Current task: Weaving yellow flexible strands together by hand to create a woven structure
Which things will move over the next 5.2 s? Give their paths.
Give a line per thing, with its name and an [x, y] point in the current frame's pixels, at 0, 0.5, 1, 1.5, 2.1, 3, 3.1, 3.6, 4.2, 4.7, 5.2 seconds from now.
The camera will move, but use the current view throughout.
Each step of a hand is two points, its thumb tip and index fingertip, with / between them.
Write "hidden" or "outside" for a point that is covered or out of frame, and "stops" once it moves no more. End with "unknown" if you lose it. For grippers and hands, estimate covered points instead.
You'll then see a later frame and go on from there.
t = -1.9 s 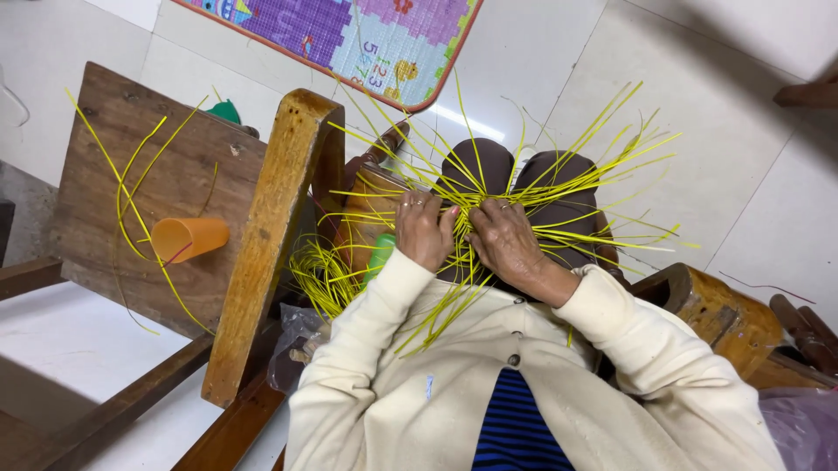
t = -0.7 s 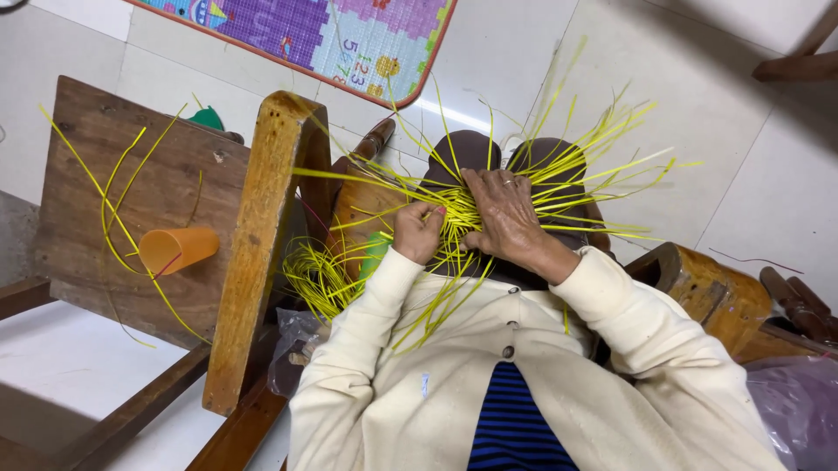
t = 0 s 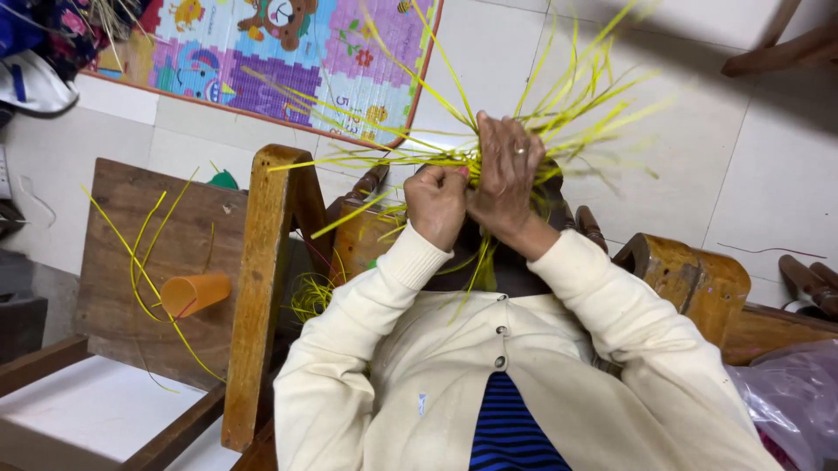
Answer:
partly woven bundle of yellow strands: [474, 166] [468, 160] [461, 211] [454, 212] [447, 212] [440, 205] [441, 204] [440, 204] [438, 207] [442, 210] [434, 205]
left hand: [460, 171]/[468, 173] [441, 174]/[446, 177] [434, 219]/[439, 222] [439, 226]/[445, 228] [443, 215]/[447, 210] [437, 209]/[441, 208] [437, 210]/[441, 209] [436, 212]/[440, 208] [435, 213]/[441, 209] [434, 213]/[440, 210] [430, 218]/[433, 225]
right hand: [472, 171]/[481, 113] [500, 143]/[485, 107] [489, 252]/[481, 212] [434, 227]/[429, 222] [453, 217]/[445, 217] [444, 213]/[445, 215] [445, 214]/[445, 217] [443, 214]/[439, 215] [444, 210]/[440, 214] [449, 215]/[445, 217] [431, 214]/[435, 223]

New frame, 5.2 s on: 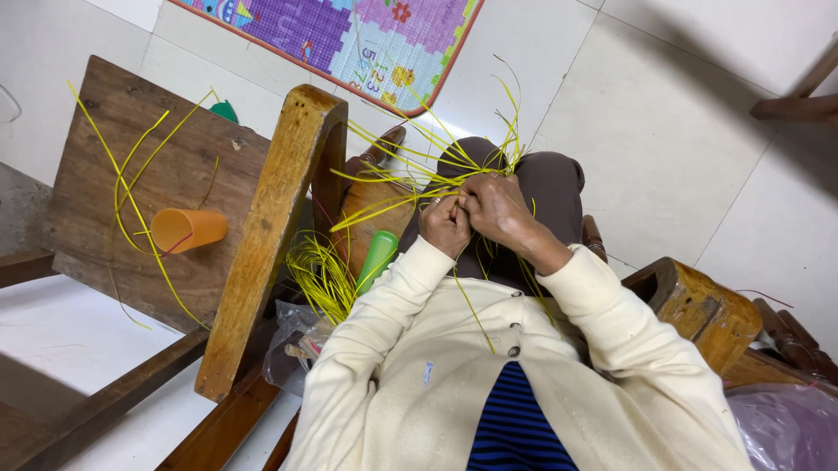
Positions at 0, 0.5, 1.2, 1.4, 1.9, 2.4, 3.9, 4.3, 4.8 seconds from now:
right hand: [466, 195]/[468, 206] [457, 192]/[447, 181] [479, 213]/[470, 213] [490, 204]/[482, 201] [487, 204]/[486, 201] [480, 198]/[482, 198] [482, 204]/[476, 207] [468, 204]/[462, 210] [465, 197]/[461, 185]

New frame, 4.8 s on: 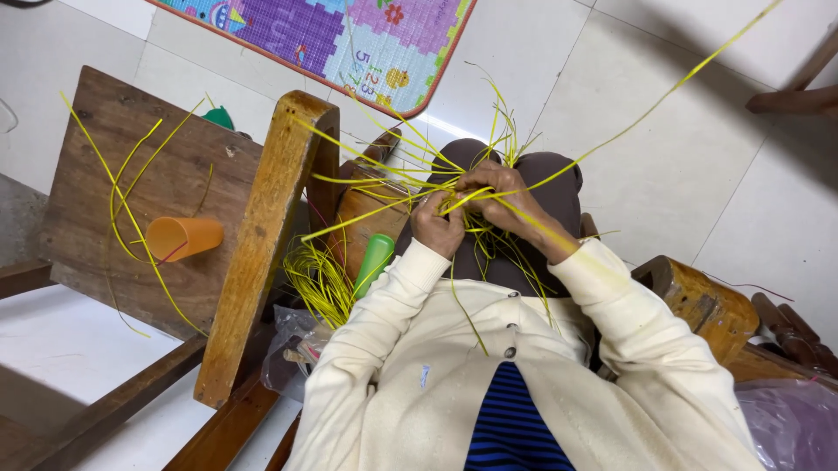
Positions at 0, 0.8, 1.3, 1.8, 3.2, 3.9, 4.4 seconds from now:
right hand: [460, 197]/[455, 185] [475, 199]/[471, 201] [477, 198]/[477, 209] [471, 241]/[456, 192] [463, 193]/[456, 189] [448, 271]/[441, 265] [456, 197]/[452, 192]

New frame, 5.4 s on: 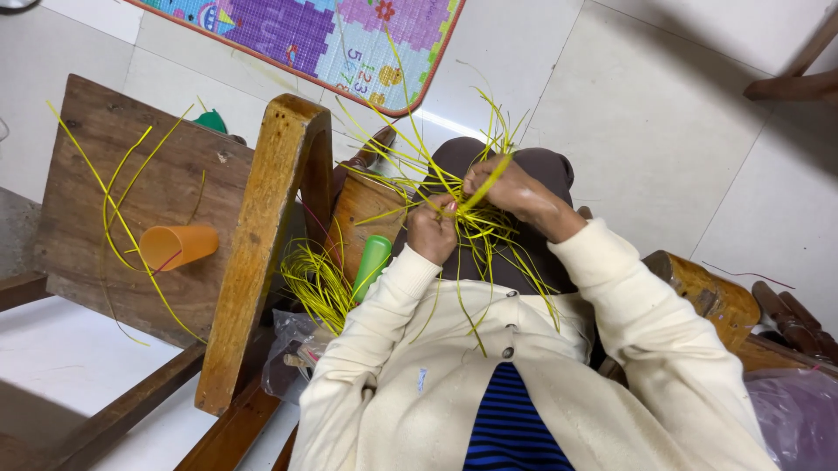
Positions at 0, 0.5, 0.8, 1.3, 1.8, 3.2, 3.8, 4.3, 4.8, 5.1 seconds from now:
left hand: [451, 200]/[454, 197] [449, 208]/[455, 201] [452, 204]/[456, 204] [447, 198]/[447, 208] [450, 201]/[454, 198] [447, 205]/[450, 206] [435, 219]/[437, 217] [438, 214]/[445, 210] [445, 216]/[450, 218] [447, 213]/[451, 214]
right hand: [474, 181]/[467, 192] [455, 192]/[456, 192] [468, 238]/[469, 237] [454, 214]/[451, 217] [472, 209]/[469, 208] [452, 235]/[457, 219] [458, 229]/[457, 216] [438, 216]/[437, 220] [467, 227]/[466, 219] [466, 219]/[466, 226]

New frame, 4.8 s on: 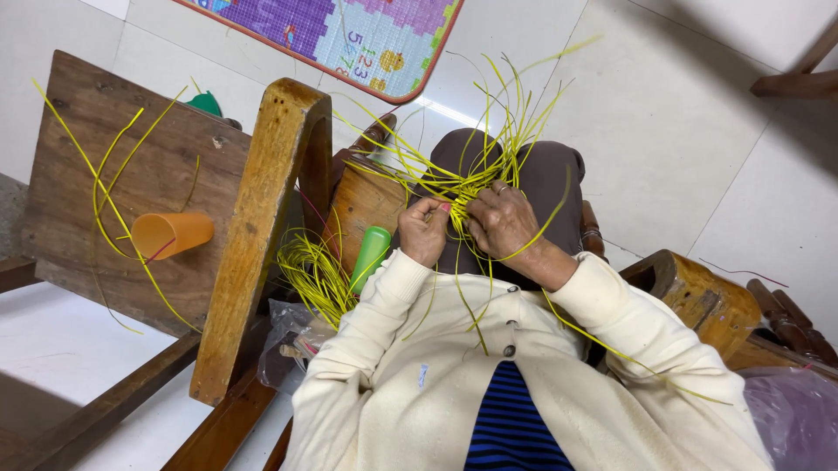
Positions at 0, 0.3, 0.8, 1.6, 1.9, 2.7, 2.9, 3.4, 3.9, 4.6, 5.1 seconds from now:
right hand: [469, 220]/[468, 212] [468, 212]/[468, 219] [450, 201]/[466, 200] [461, 218]/[465, 218] [450, 199]/[455, 201] [459, 196]/[451, 195] [457, 200]/[449, 195] [454, 197]/[450, 198] [422, 274]/[422, 275] [449, 192]/[448, 194] [462, 217]/[461, 218]

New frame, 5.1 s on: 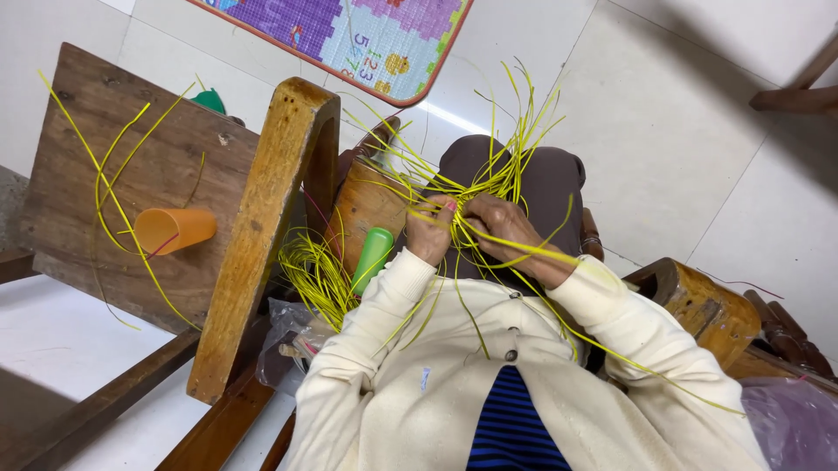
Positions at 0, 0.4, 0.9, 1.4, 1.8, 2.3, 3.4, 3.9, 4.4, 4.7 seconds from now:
left hand: [452, 202]/[457, 202] [449, 203]/[456, 201] [449, 209]/[455, 209] [449, 212]/[453, 210] [449, 212]/[456, 209] [445, 216]/[451, 210] [437, 219]/[441, 217] [438, 219]/[445, 219] [439, 211]/[447, 208] [441, 209]/[447, 209]
right hand: [466, 220]/[465, 220] [477, 216]/[472, 226] [467, 224]/[463, 228] [471, 227]/[471, 237] [457, 197]/[453, 210] [441, 214]/[445, 209] [444, 190]/[439, 192] [444, 210]/[428, 201] [448, 204]/[437, 207] [454, 211]/[445, 213]

